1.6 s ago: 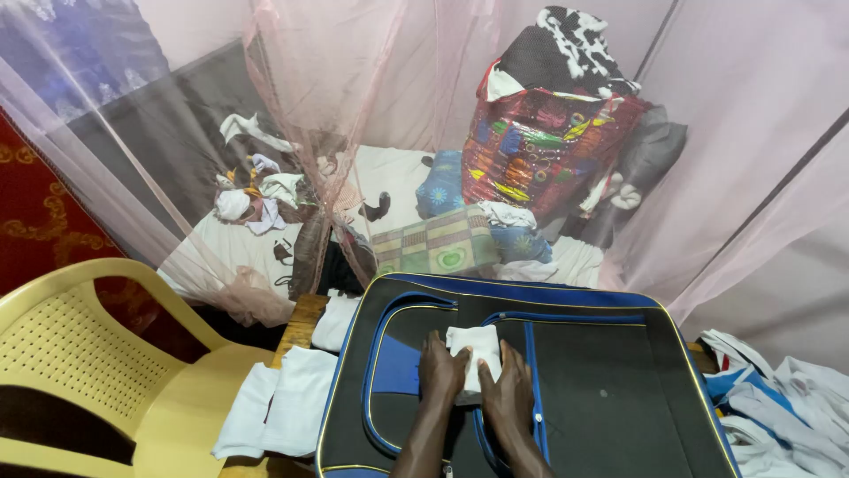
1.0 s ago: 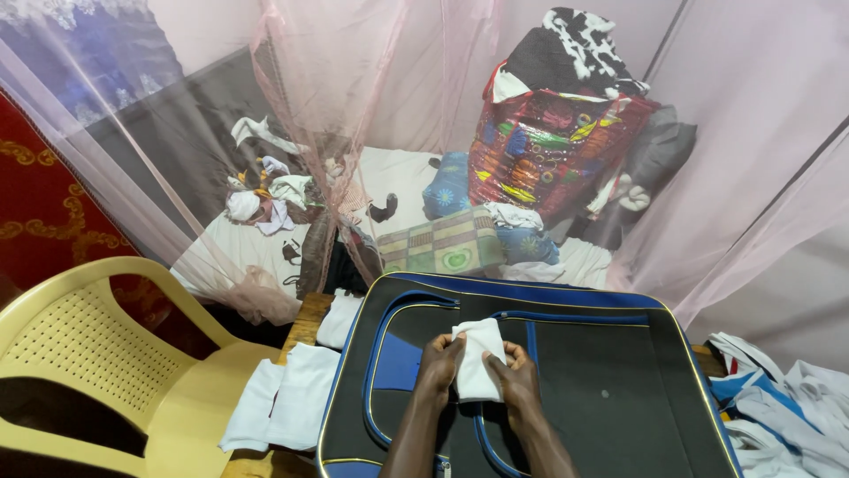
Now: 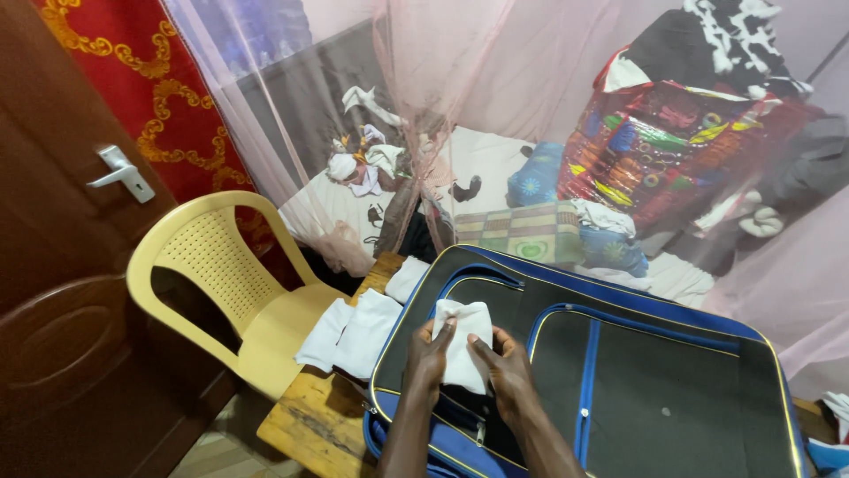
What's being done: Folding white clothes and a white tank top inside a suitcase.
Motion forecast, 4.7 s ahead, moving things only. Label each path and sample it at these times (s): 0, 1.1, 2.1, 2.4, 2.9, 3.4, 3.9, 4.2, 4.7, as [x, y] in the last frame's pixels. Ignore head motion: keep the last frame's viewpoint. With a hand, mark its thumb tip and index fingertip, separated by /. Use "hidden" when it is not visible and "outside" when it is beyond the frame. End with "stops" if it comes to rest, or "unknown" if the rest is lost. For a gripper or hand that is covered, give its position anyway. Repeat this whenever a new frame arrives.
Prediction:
small folded white garment: [463, 344] [329, 319] [352, 330] [349, 329] [351, 331] [318, 334] [318, 334] [318, 334] hidden
left hand: [454, 318]/[460, 323] [327, 307]/[338, 310] [332, 329]/[328, 321] [331, 327]/[329, 323] [342, 329]/[338, 331] [340, 284]/[342, 294] [418, 292]/[427, 300] [508, 335]/[513, 343] [690, 414]/[690, 425]
right hand: [470, 339]/[476, 330] [322, 340]/[334, 318] [333, 373]/[351, 353] [336, 368]/[348, 348] [338, 382]/[342, 361] [303, 324]/[315, 313] [446, 320]/[460, 310] [547, 375]/[559, 366] outside/[746, 473]

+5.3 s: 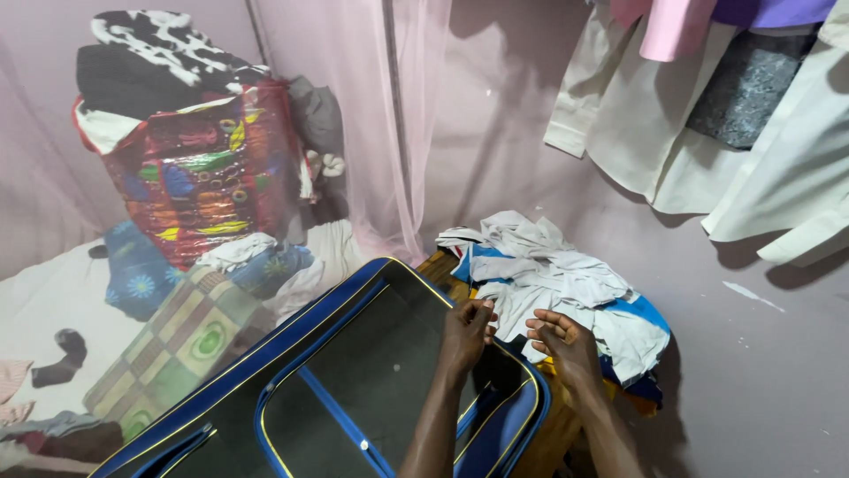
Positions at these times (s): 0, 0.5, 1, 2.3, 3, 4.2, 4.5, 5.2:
white T-shirt with gray logo: [533, 308] [533, 308] [550, 303] [508, 263] [335, 359] [329, 403] [342, 411] [328, 420]
left hand: [490, 302]/[494, 310] [538, 268]/[537, 280] [545, 267]/[540, 278] [499, 225]/[505, 223] [318, 302]/[328, 290] [198, 430]/[185, 419] [234, 421]/[224, 404] [220, 436]/[203, 435]
right hand: [539, 324]/[535, 314] [561, 290]/[565, 280] [552, 279]/[557, 260] [520, 242]/[503, 203] [323, 295]/[323, 295] [355, 287]/[342, 296] [369, 323]/[365, 330] [373, 331]/[375, 293]

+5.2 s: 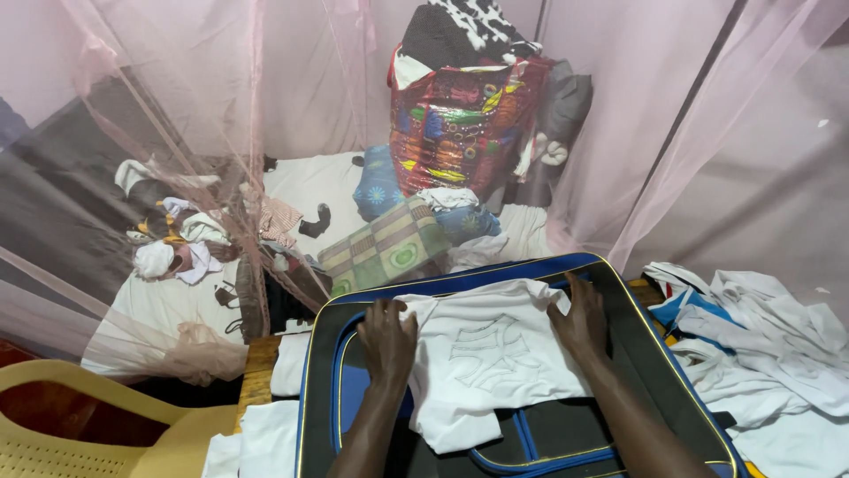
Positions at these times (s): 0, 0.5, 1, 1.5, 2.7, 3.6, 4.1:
left hand: [414, 316]/[404, 308] [448, 380]/[424, 351] [450, 426]/[439, 384] [426, 388]/[420, 379] [458, 419]/[449, 411] [399, 360]/[409, 351] [435, 377]/[420, 356]
right hand: [551, 305]/[568, 273] [510, 361]/[512, 342] [545, 384]/[539, 358] [570, 355]/[562, 342] [589, 346]/[598, 350] [584, 344]/[586, 339] [587, 338]/[593, 332]

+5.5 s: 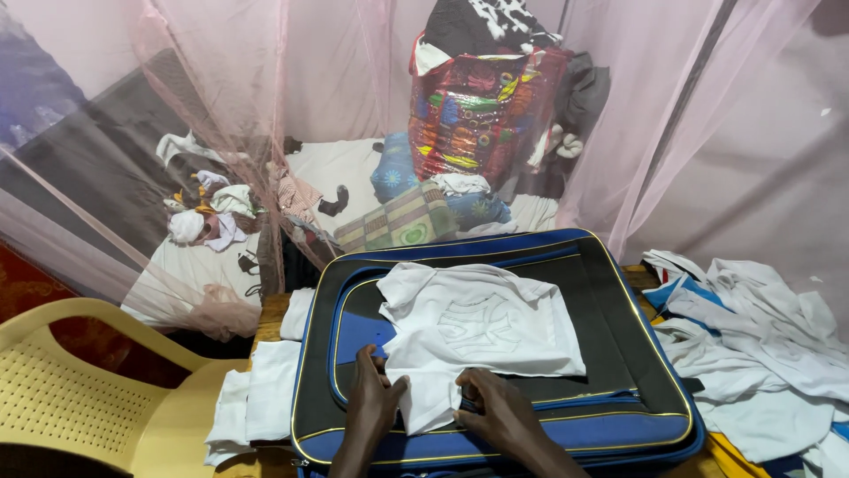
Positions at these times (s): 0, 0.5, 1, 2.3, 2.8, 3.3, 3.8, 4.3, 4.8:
white T-shirt with gray logo: [478, 327] [476, 325] [478, 330] [486, 338] [477, 326] [470, 321] [470, 318] stops
left hand: [408, 379]/[371, 345] [423, 418]/[417, 408] [425, 448]/[421, 434] [392, 282]/[387, 282] [404, 305]/[391, 291] [403, 273]/[400, 266] [401, 263]/[402, 252] [398, 255]/[398, 249] [396, 257]/[385, 249]
right hand: [455, 418]/[460, 383] [455, 402]/[459, 392] [459, 426]/[468, 423] [423, 311]/[424, 302] [425, 282]/[410, 276] [423, 292]/[419, 273] [432, 270]/[432, 255] [426, 253]/[426, 241] [414, 258]/[420, 239]

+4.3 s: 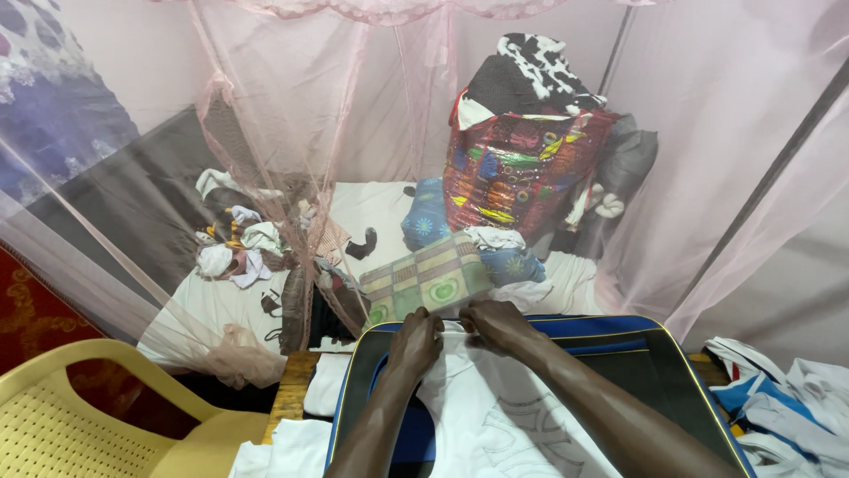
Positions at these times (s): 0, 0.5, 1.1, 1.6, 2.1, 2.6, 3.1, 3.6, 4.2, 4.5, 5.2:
white T-shirt with gray logo: [523, 420] [521, 423] [520, 436] [546, 438] [530, 415] [539, 415] [543, 412] [534, 425] [521, 429] stops
left hand: [438, 339]/[439, 331] [436, 342]/[424, 330] [427, 367]/[417, 366] [512, 377]/[508, 371] [534, 365]/[533, 358] [541, 348]/[539, 346] [552, 364]/[551, 341] [594, 432]/[565, 400] [590, 446]/[557, 404] [587, 459]/[560, 411] outside/[594, 443]
right hand: [471, 343]/[473, 329] [459, 350]/[466, 327] [517, 377]/[520, 347] [616, 401]/[622, 391] [609, 355]/[612, 350] [593, 356]/[602, 367] [610, 354]/[610, 358] [634, 465]/[648, 477] [640, 474]/outside outside [616, 454]/[625, 476]

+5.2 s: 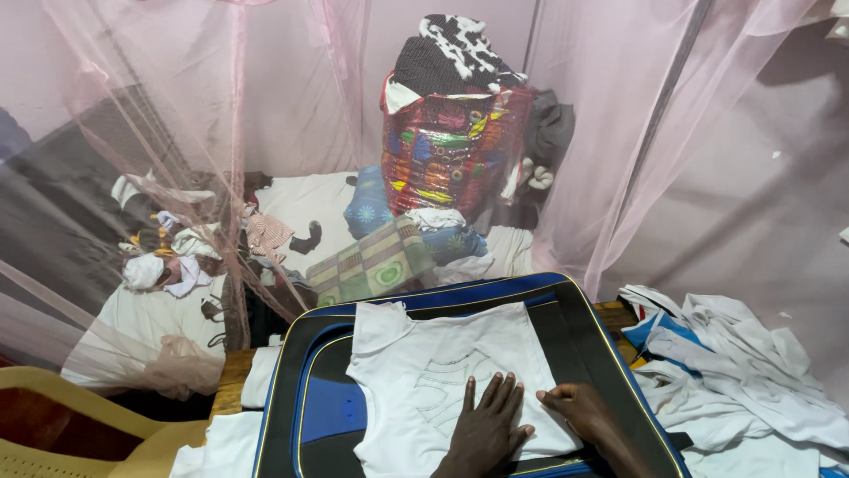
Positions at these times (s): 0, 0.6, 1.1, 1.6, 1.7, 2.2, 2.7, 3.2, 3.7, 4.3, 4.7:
white T-shirt with gray logo: [458, 386] [458, 388] [462, 384] [461, 380] [465, 376] [457, 371] [460, 370] [460, 371] [466, 371] [461, 376] [462, 387]
left hand: [533, 429]/[516, 386] [539, 433]/[527, 392] [526, 415]/[507, 373] [488, 378]/[467, 342] [446, 351]/[427, 318] [370, 316]/[349, 295] [372, 319]/[371, 316] [377, 351]/[381, 345] [392, 360]/[388, 343] [411, 385]/[402, 352] [412, 421]/[408, 391]
right hand: [539, 393]/[548, 412] [541, 392]/[539, 378] [539, 383]/[542, 378] [515, 346]/[519, 328] [503, 334]/[505, 316] [409, 313]/[421, 300] [404, 321]/[400, 306] [423, 338]/[417, 326] [416, 370]/[407, 346] [407, 405]/[409, 351] [423, 449]/[426, 404]

